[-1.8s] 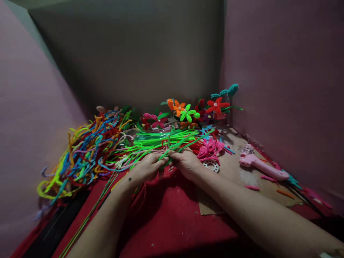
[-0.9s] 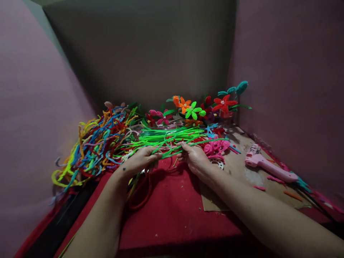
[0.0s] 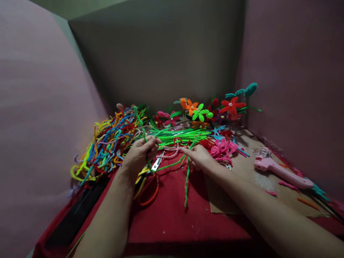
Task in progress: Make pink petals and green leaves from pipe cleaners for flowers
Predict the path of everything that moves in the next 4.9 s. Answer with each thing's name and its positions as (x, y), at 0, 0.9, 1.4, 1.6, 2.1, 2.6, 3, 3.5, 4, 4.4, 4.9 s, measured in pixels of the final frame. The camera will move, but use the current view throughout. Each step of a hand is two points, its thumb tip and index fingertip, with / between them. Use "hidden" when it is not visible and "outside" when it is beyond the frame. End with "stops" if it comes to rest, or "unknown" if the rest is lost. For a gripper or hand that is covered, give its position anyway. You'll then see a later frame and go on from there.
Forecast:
kinked green pipe cleaner: (145, 138) (192, 149) (194, 151) (195, 153) (189, 153) (159, 152) (156, 159) (155, 147) (179, 118) (158, 140) (160, 146)
twisted green pipe cleaner: (189, 166) (185, 162) (183, 169) (182, 171) (181, 178) stops
left hand: (157, 138)/(160, 143) (190, 160)/(183, 169) (195, 163)/(187, 172) (197, 164)/(190, 174) (187, 155)/(190, 163) (155, 135)/(165, 140) (138, 131)/(145, 136) (117, 130)/(123, 134) (182, 161)/(180, 160) (170, 142)/(172, 141) (155, 136)/(156, 137)

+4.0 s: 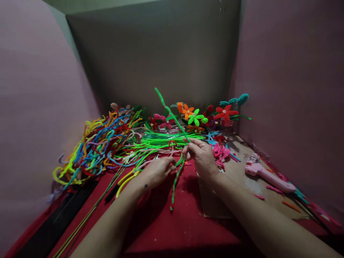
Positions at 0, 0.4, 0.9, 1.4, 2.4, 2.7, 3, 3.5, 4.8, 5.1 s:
kinked green pipe cleaner: (176, 122) (153, 143) (156, 149) (159, 145) (157, 149) (158, 149) (158, 145) (159, 144) (158, 129) (166, 111)
left hand: (176, 164)/(175, 164) (166, 145)/(168, 145) (151, 139)/(152, 140) (138, 153)/(137, 153) (137, 148)/(136, 147) (141, 153)/(141, 152) (142, 159)/(143, 157) (143, 152)/(141, 152) unknown
right hand: (188, 144)/(183, 141) (176, 156)/(175, 154) (171, 158)/(175, 163) (179, 153)/(181, 155) (177, 158)/(179, 160) (177, 157)/(180, 159) (179, 155)/(181, 158) (179, 154)/(181, 157) (167, 142)/(168, 142) (179, 132)/(179, 132)

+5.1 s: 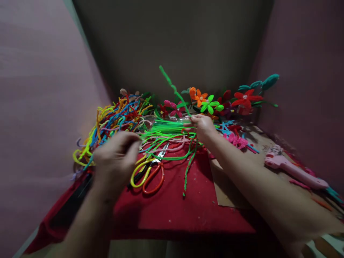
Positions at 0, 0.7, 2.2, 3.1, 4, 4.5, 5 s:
kinked green pipe cleaner: (178, 95) (194, 144) (184, 131) (186, 137) (172, 145) (168, 149) (182, 136)
long green pipe cleaner: hidden (166, 151) (178, 126) (181, 133) hidden hidden hidden
right hand: (191, 119)/(192, 119) (202, 143)/(201, 145) (196, 144)/(200, 148) (191, 152)/(191, 158) (188, 165)/(189, 174) (184, 170)/(188, 180) (188, 156)/(190, 165)

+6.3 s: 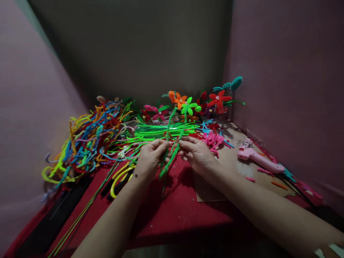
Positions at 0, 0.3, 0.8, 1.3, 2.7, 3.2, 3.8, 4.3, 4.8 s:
kinked green pipe cleaner: (175, 150) (175, 145) (176, 149) (176, 149) (186, 148) (177, 144) (174, 144) (179, 146) (166, 150)
left hand: (172, 143)/(171, 148) (173, 147)/(172, 146) (177, 150)/(175, 146) (176, 151)/(178, 149) (187, 164)/(195, 157) (172, 143)/(172, 145) (158, 139)/(158, 138) (182, 152)/(183, 151) (160, 135)/(159, 139)
right hand: (178, 143)/(179, 141) (177, 146)/(177, 144) (175, 154)/(173, 155) (176, 150)/(176, 150) (183, 143)/(184, 139) (181, 143)/(180, 141) (181, 140)/(178, 141) (177, 162)/(177, 167) (168, 153)/(174, 159)

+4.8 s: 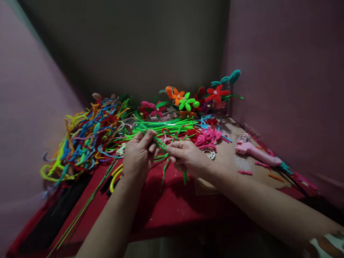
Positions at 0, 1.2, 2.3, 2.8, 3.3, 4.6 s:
kinked green pipe cleaner: (162, 145) (161, 145) (158, 137) (161, 136) (157, 142) (176, 145)
left hand: (156, 131)/(155, 135) (147, 131)/(151, 134) (165, 136)/(163, 143) (158, 123)/(156, 131) (149, 124)/(149, 126) (173, 146)/(176, 147)
right hand: (165, 148)/(170, 154) (165, 151)/(166, 152) (165, 142)/(167, 144) (167, 145)/(168, 150) (168, 151)/(170, 159) (177, 143)/(177, 152)

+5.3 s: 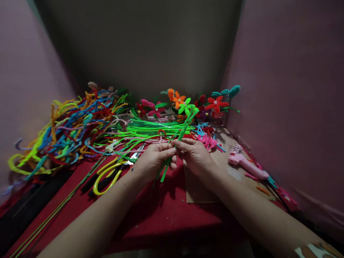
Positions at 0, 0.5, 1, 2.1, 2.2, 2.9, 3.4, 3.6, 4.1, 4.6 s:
kinked green pipe cleaner: (178, 142) (175, 150) (171, 149) (173, 147) (172, 146) (175, 146) (174, 150) stops
left hand: (179, 151)/(177, 157) (174, 147)/(173, 150) (172, 143)/(167, 148) (170, 142)/(168, 149) (169, 141)/(167, 146) (174, 148)/(178, 144) (171, 152)/(176, 149) (171, 155)/(177, 150) (172, 152)/(176, 150) (175, 151)/(177, 152)
right hand: (176, 142)/(175, 143) (170, 150)/(176, 159) (170, 153)/(169, 159) (174, 150)/(174, 155) (174, 151)/(174, 156) (176, 150)/(177, 157) (174, 152)/(176, 155) (175, 151)/(178, 153) (177, 151)/(179, 152) (179, 151)/(180, 154)

